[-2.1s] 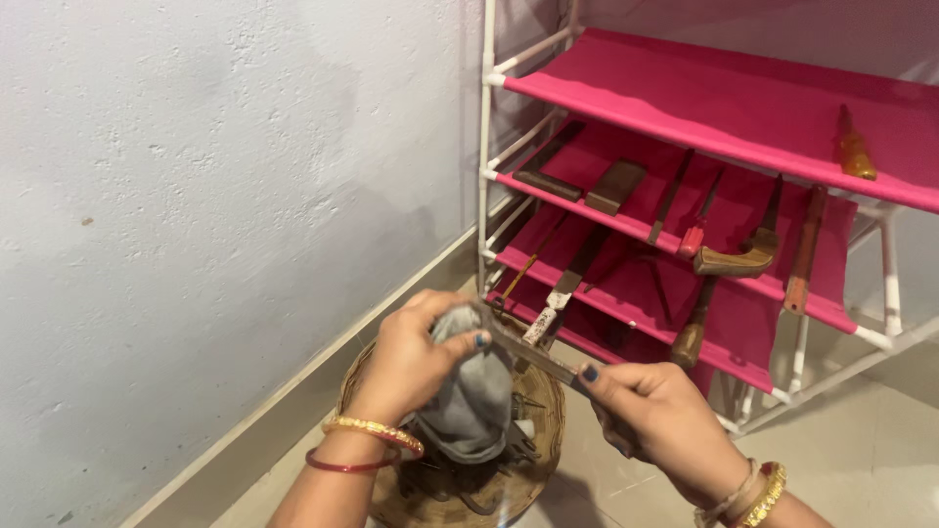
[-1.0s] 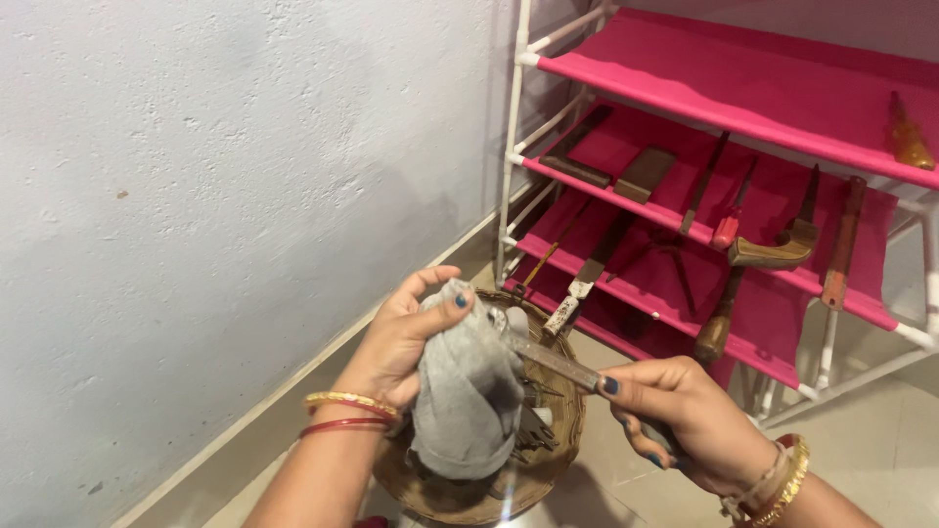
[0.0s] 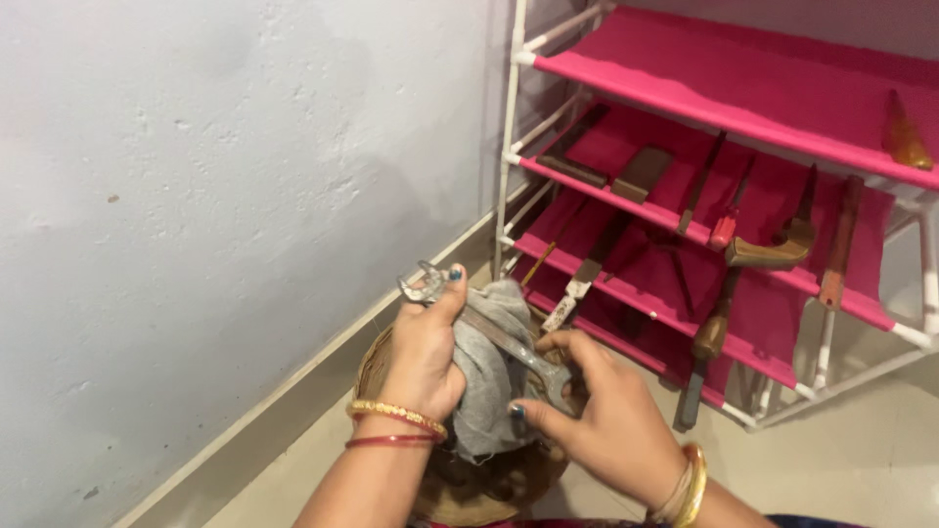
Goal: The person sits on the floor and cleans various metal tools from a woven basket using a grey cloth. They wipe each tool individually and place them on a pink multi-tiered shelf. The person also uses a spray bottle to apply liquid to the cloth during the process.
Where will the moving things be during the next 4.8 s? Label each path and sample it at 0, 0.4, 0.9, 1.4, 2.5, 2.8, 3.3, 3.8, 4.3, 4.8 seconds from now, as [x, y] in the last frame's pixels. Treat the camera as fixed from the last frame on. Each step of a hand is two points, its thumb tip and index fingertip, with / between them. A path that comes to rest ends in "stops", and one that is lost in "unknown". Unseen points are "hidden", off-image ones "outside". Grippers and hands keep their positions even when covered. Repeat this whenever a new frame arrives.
steel open-ended spanner: [496, 334] [530, 318] [555, 336] [571, 339] [559, 323] [550, 324] [549, 326] [574, 344] [533, 310] [524, 308]
grey cloth: [491, 374] [503, 365] [492, 371] [498, 380] [504, 397] [500, 372] [500, 385] [542, 394] [475, 362] [478, 354]
left hand: [467, 279]/[465, 268] [499, 306]/[479, 263] [475, 295]/[469, 264] [509, 292]/[525, 262] [489, 293]/[494, 275] [474, 290]/[441, 258] [497, 318]/[468, 284] [547, 323]/[573, 293] [435, 278]/[425, 260] [462, 278]/[464, 266]
right hand: [530, 404]/[548, 349] [552, 399]/[547, 366] [611, 318]/[565, 343] [628, 307]/[573, 334] [594, 369]/[587, 333] [596, 369]/[586, 337] [584, 368]/[573, 335] [581, 364]/[579, 343] [581, 364]/[568, 331] [583, 358]/[559, 325]

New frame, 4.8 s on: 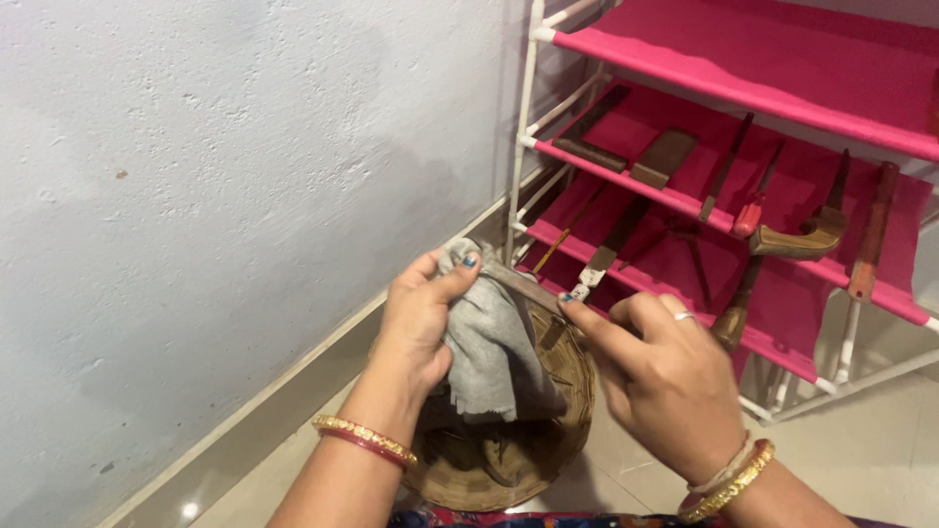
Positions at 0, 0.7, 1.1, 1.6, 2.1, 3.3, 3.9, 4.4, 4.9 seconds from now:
steel open-ended spanner: [537, 293] [575, 288] [559, 269] [585, 297] [572, 280] [580, 299] [576, 309] [610, 305] [616, 311]
grey cloth: [487, 340] [493, 339] [491, 377] [530, 368] [571, 365] [523, 353] [510, 379] [482, 311] [480, 336]
left hand: [473, 262]/[475, 250] [452, 234]/[434, 216] [598, 311]/[619, 269] [516, 270]/[523, 245] [563, 289]/[571, 277] [506, 287]/[506, 275] [507, 297]/[477, 261] [590, 300]/[577, 260] [576, 324]/[596, 283]
right hand: [596, 346]/[573, 311] [667, 272]/[600, 304] [647, 290]/[614, 315] [647, 303]/[604, 308] [639, 308]/[612, 321] [653, 290]/[639, 293] [651, 291]/[636, 293] [661, 298]/[644, 302] [667, 299]/[654, 300]

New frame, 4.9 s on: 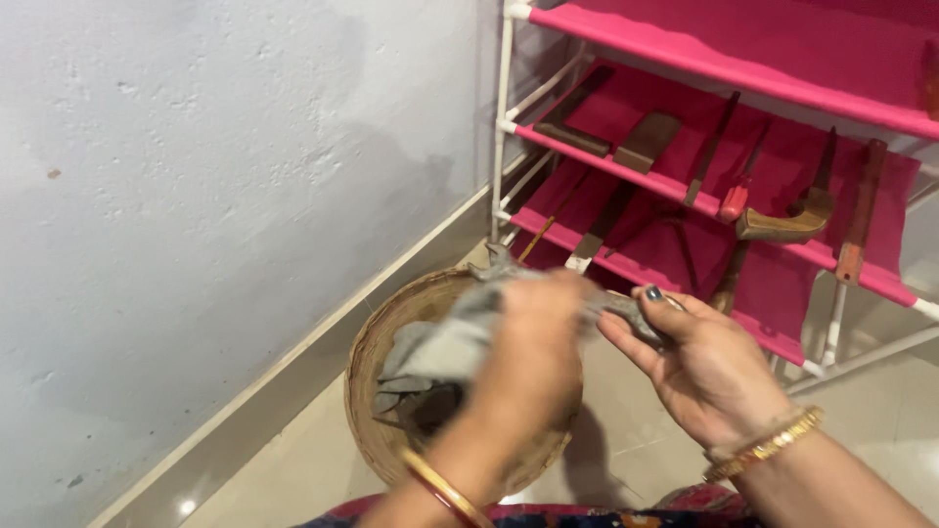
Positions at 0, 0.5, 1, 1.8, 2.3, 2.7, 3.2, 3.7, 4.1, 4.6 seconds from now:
steel open-ended spanner: [605, 304] [583, 269] [611, 300] [530, 224] outside outside outside outside outside outside
grey cloth: [455, 345] [488, 390] stops
left hand: [562, 320]/[583, 277] [437, 284]/[442, 235] [512, 292]/[528, 277] [449, 255]/[460, 247] unknown
right hand: [657, 291]/[644, 291] [666, 285]/[645, 282] [717, 277]/[696, 272] outside unknown

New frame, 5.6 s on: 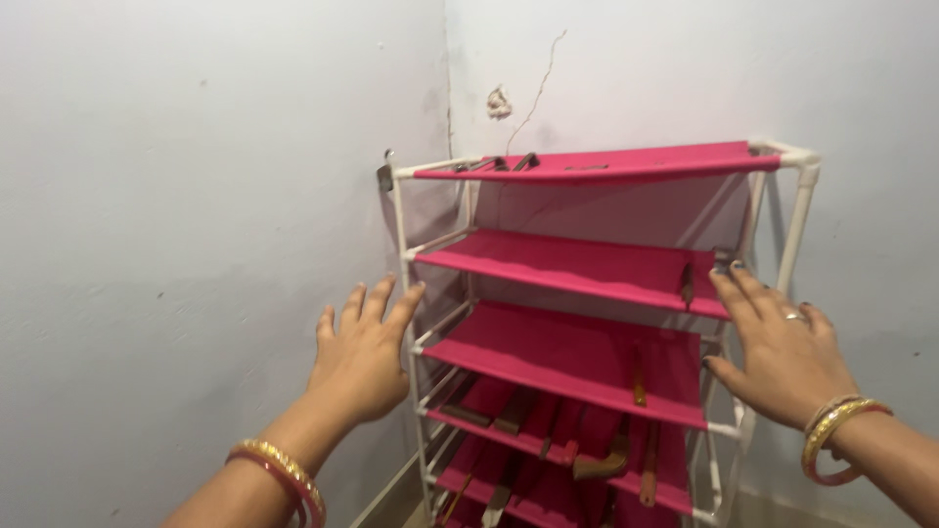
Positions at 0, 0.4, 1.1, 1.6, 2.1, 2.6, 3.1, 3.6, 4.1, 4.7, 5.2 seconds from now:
grey cloth: hidden outside outside outside outside outside outside outside [108, 518] outside outside
left hand: [388, 367]/[414, 286] outside/[386, 431] outside outside outside [387, 515]/[379, 490] outside/[373, 491] outside/[404, 519] outside outside outside
right hand: [712, 361]/[717, 274] [621, 481]/[613, 385] outside/[539, 509] outside/[513, 495] outside/[523, 491] outside/[502, 493] outside outside/[427, 522] outside/[459, 497] outside/[463, 522] outside

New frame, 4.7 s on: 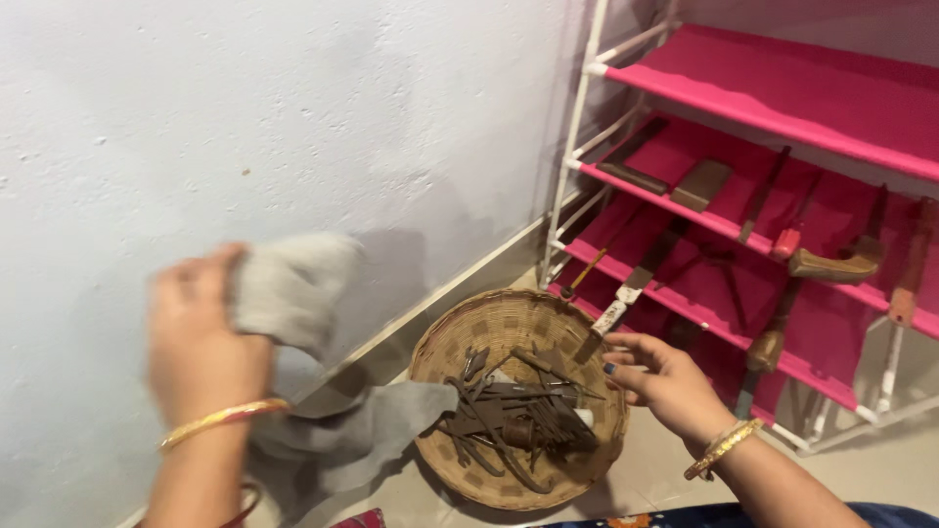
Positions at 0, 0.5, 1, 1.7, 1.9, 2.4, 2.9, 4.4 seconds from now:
grey cloth: [301, 330] [412, 375] [442, 389] [434, 340] [437, 318] [601, 306] [605, 289] [592, 284]
flat brown metal plate with a hole: [502, 405] [502, 405] [499, 429] [508, 351] [555, 310] [679, 369] [650, 353] [669, 331]
left hand: [248, 315]/[240, 249] [366, 372]/[391, 318] [404, 403]/[416, 359] [400, 347]/[407, 294] [401, 321]/[415, 275] [597, 346]/[570, 286] [599, 315]/[584, 281] [630, 313]/[613, 283]
right hand: [616, 373]/[607, 343] [570, 382]/[566, 368] [511, 419]/[510, 410] [528, 349]/[520, 348] [590, 305]/[586, 305] [709, 332]/[646, 313] [681, 323]/[637, 309] [730, 298]/[651, 292]

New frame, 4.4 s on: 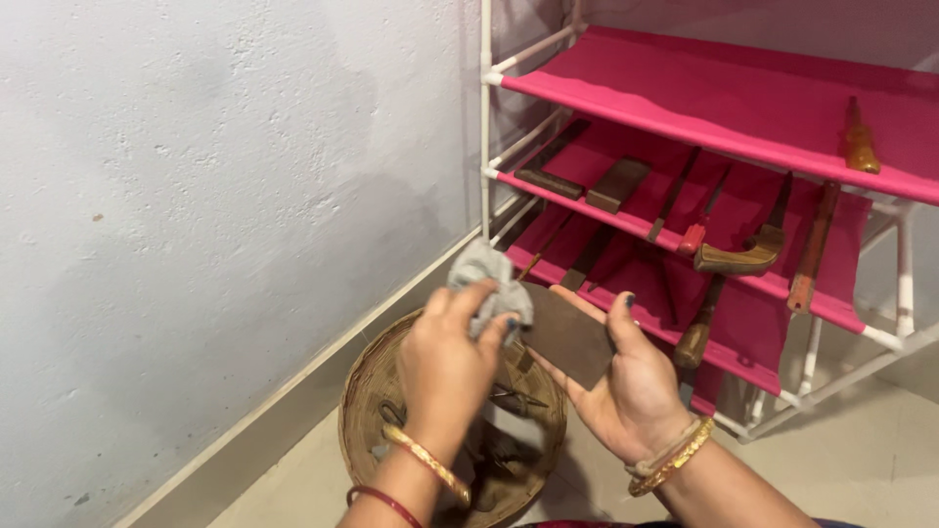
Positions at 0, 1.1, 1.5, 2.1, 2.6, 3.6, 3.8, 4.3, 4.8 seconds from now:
grey cloth: [490, 293] [484, 349] [563, 309] [528, 316] [538, 305] [503, 278] [520, 302] [523, 316] [476, 334]
flat brown metal plate with a hole: [566, 337] [559, 347] [562, 355] [569, 372] [566, 377] [526, 351] [553, 356] [557, 366] [543, 346]
left hand: [526, 322]/[508, 292] [504, 326]/[494, 289] [566, 376]/[541, 308] [537, 339]/[535, 277] [579, 351]/[576, 289] [541, 282]/[531, 244] [578, 339]/[562, 292] [565, 338]/[546, 301] [459, 284]/[442, 244]
right hand: [629, 296]/[557, 295] [633, 284]/[553, 296] [644, 284]/[560, 300] [693, 268]/[536, 280] [682, 279]/[547, 298] [669, 267]/[520, 290] [676, 273]/[535, 306] [652, 270]/[523, 312] [659, 278]/[522, 297]

